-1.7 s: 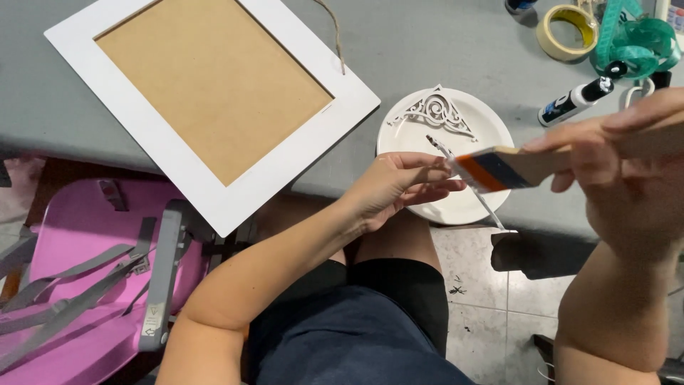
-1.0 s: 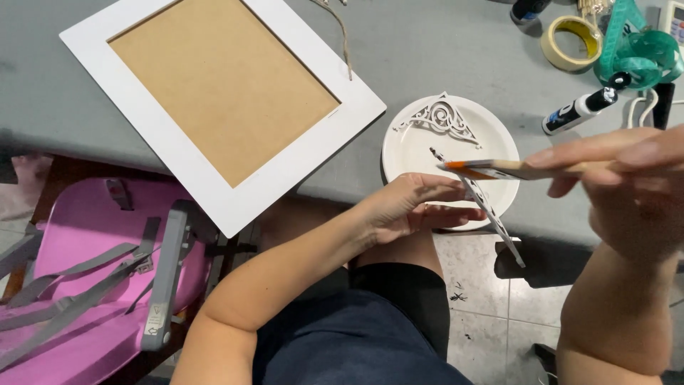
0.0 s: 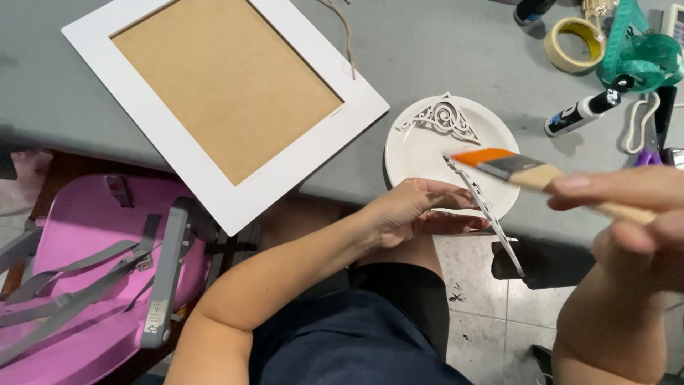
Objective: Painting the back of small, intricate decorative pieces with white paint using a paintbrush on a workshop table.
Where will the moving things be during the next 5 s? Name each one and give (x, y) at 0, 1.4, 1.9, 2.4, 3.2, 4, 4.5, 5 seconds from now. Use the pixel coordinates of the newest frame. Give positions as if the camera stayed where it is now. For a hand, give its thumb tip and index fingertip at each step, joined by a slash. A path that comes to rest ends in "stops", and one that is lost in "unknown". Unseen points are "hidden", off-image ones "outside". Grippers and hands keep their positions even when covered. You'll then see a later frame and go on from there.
wide paintbrush with orange bristles and wooden handle: (556, 182) (572, 223) (570, 213) (591, 219) (495, 230) (598, 230) (578, 189) (568, 199)
ornate triangular wooden corner piece: (483, 204) (462, 124) (463, 126) (464, 141) (475, 104) (454, 122) (468, 140) (472, 148)
left hand: (470, 207)/(477, 199) (459, 133)/(459, 122) (465, 144)/(464, 135) (462, 155)/(462, 141) (470, 110)/(469, 93) (446, 115)/(446, 111) (460, 135)/(457, 129) (463, 145)/(463, 142)
right hand: (631, 246)/(574, 195) (600, 293)/(633, 285) (584, 255)/(611, 246) (616, 288)/(649, 280) (491, 286)/(493, 266) outside (650, 191)/(655, 178) (642, 191)/(644, 185)

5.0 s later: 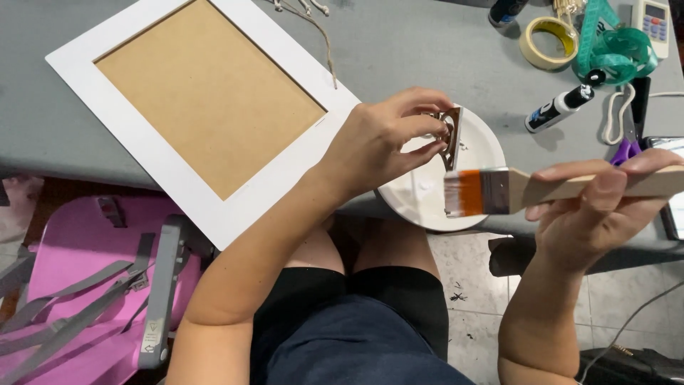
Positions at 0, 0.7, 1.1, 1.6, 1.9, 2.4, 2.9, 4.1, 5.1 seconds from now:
wide paintbrush with orange bristles and wooden handle: (545, 188) (582, 151) (567, 176) (581, 154) (569, 164) (601, 139) (607, 137) (512, 210) (594, 224)
ornate triangular wooden corner piece: (450, 144) (455, 162) (455, 165) (454, 171) (453, 173) (455, 174) (455, 177) (448, 175) (445, 206)
left hand: (441, 142)/(440, 139) (449, 154)/(449, 154) (446, 154)/(446, 158) (448, 159)/(446, 160) (447, 160)/(447, 162) (452, 165)/(453, 165) (452, 169)/(454, 166) (435, 186)/(445, 168) (418, 227)/(435, 216)
right hand: (612, 176)/(615, 169) (650, 161)/(664, 143) (648, 172)/(645, 162) (667, 160)/(636, 144) (654, 161)/(647, 147) (678, 161)/(649, 136) (673, 173)/(670, 150) (582, 199)/(594, 190) outside/(667, 215)

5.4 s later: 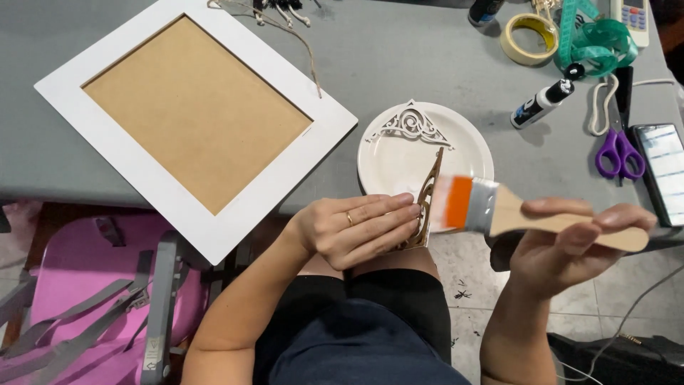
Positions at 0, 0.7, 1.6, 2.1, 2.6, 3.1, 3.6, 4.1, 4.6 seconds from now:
wide paintbrush with orange bristles and wooden handle: (526, 218) (519, 225) (481, 192) (520, 216) (508, 231) (502, 238) (516, 216) (532, 210) (534, 208)
ornate triangular wooden corner piece: (423, 213) (418, 211) (392, 207) (397, 207) (402, 213) (404, 215) (409, 226) (415, 246) (417, 254)
left hand: (398, 237)/(415, 225) (392, 235)/(411, 223) (380, 226)/(388, 218) (382, 228)/(391, 217) (383, 237)/(395, 225) (386, 236)/(397, 227) (396, 246)/(401, 237) (388, 270)/(407, 257) (392, 276)/(407, 264)
right hand: (594, 229)/(610, 214) (585, 234)/(593, 219) (503, 196)/(522, 197) (582, 236)/(587, 225) (571, 247)/(577, 238) (563, 255)/(568, 242) (574, 229)/(577, 222) (600, 223)/(597, 217) (597, 210)/(596, 206)

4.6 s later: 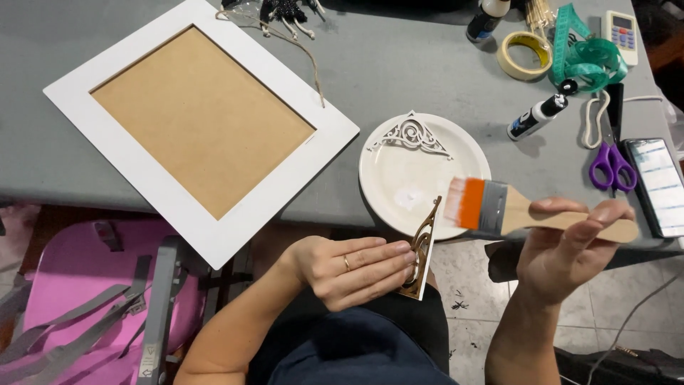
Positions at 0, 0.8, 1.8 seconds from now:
wide paintbrush with orange bristles and wooden handle: (533, 217) (528, 202) (539, 203)
right hand: (594, 219)/(593, 216) (585, 202)/(588, 199) (602, 203)/(594, 191)

